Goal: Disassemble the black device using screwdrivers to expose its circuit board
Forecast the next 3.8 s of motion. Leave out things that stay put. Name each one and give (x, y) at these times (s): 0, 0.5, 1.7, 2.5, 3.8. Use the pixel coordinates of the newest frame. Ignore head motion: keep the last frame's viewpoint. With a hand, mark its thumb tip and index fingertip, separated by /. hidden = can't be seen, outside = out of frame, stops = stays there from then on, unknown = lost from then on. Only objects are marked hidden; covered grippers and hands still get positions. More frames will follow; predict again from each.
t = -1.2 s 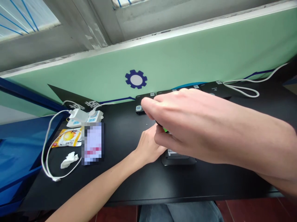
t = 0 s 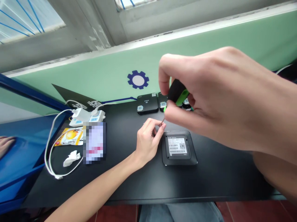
black device with white label: (179, 148) (179, 148) (179, 148) (179, 148) (168, 153)
lime green and black screwdriver: (173, 99) (176, 94) (179, 94) (178, 98) (162, 136)
tiny silver screw: (161, 125) (161, 121) hidden hidden (139, 123)
left hand: (163, 125)/(163, 128) (158, 122)/(160, 131) (140, 116)/(134, 125) (146, 122)/(139, 131) (175, 164)/(176, 135)
right hand: (173, 102)/(170, 99) (178, 93)/(176, 91) (176, 96)/(175, 94) (174, 102)/(179, 99) (160, 136)/(178, 141)

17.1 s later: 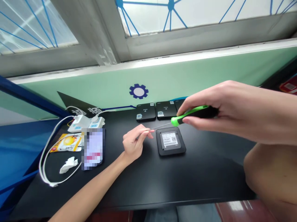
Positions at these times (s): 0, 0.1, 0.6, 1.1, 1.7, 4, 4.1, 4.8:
lime green and black screwdriver: hidden hidden (195, 113) (178, 112) (180, 118) (188, 123) (188, 122) (181, 118)
tiny silver screw: (150, 130) (147, 128) (136, 122) (138, 129) stops
left hand: (149, 131)/(155, 132) (144, 129)/(153, 131) (135, 125)/(137, 122) (135, 129)/(135, 131) (140, 130)/(140, 132) unknown
right hand: (184, 121)/(184, 120) (188, 115)/(187, 118) (194, 108)/(189, 110) (192, 116)/(188, 118) (187, 121)/(182, 121) (186, 122)/(180, 123) (184, 122)/(180, 122) (184, 124)/(180, 124)

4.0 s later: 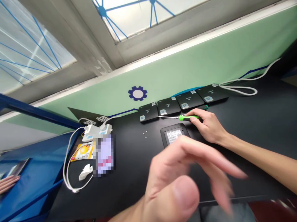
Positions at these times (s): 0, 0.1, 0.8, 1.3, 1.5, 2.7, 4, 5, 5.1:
black device with white label: (175, 135) (175, 135) (176, 138) (175, 140) (175, 139) (174, 140) (176, 139) (174, 147) (174, 147)
teal and black screwdriver: (204, 108) (204, 108) (204, 108) (190, 109) (189, 110) (185, 129) (188, 131) (182, 136) (181, 136)
right hand: (188, 117)/(183, 118) (187, 117)/(183, 118) (187, 119)/(183, 119) (194, 111)/(194, 104) (195, 112)/(193, 108) (186, 129)/(184, 127) (183, 134)/(192, 136) (180, 138)/(185, 138) (180, 139)/(184, 138)

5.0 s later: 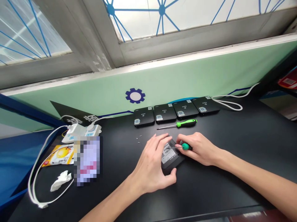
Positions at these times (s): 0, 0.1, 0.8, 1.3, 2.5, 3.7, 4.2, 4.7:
black device with white label: (170, 155) (170, 156) (169, 151) (169, 149) (170, 150) (167, 149) (166, 149) (167, 151)
teal and black screwdriver: (185, 146) (185, 146) (196, 131) (194, 138) (204, 154) (198, 139) (194, 145) (194, 145)
left hand: (171, 169)/(174, 140) (168, 170)/(177, 142) (173, 166)/(178, 145) (173, 162)/(182, 150) (176, 164)/(182, 150) (174, 162)/(176, 142) (174, 163)/(172, 137) (167, 164)/(172, 140)
right hand: (177, 147)/(180, 147) (177, 148)/(180, 147) (193, 120)/(188, 121) (193, 124)/(188, 122) (199, 152)/(198, 157) (195, 133)/(196, 138) (192, 146)/(193, 148) (192, 148)/(193, 148)

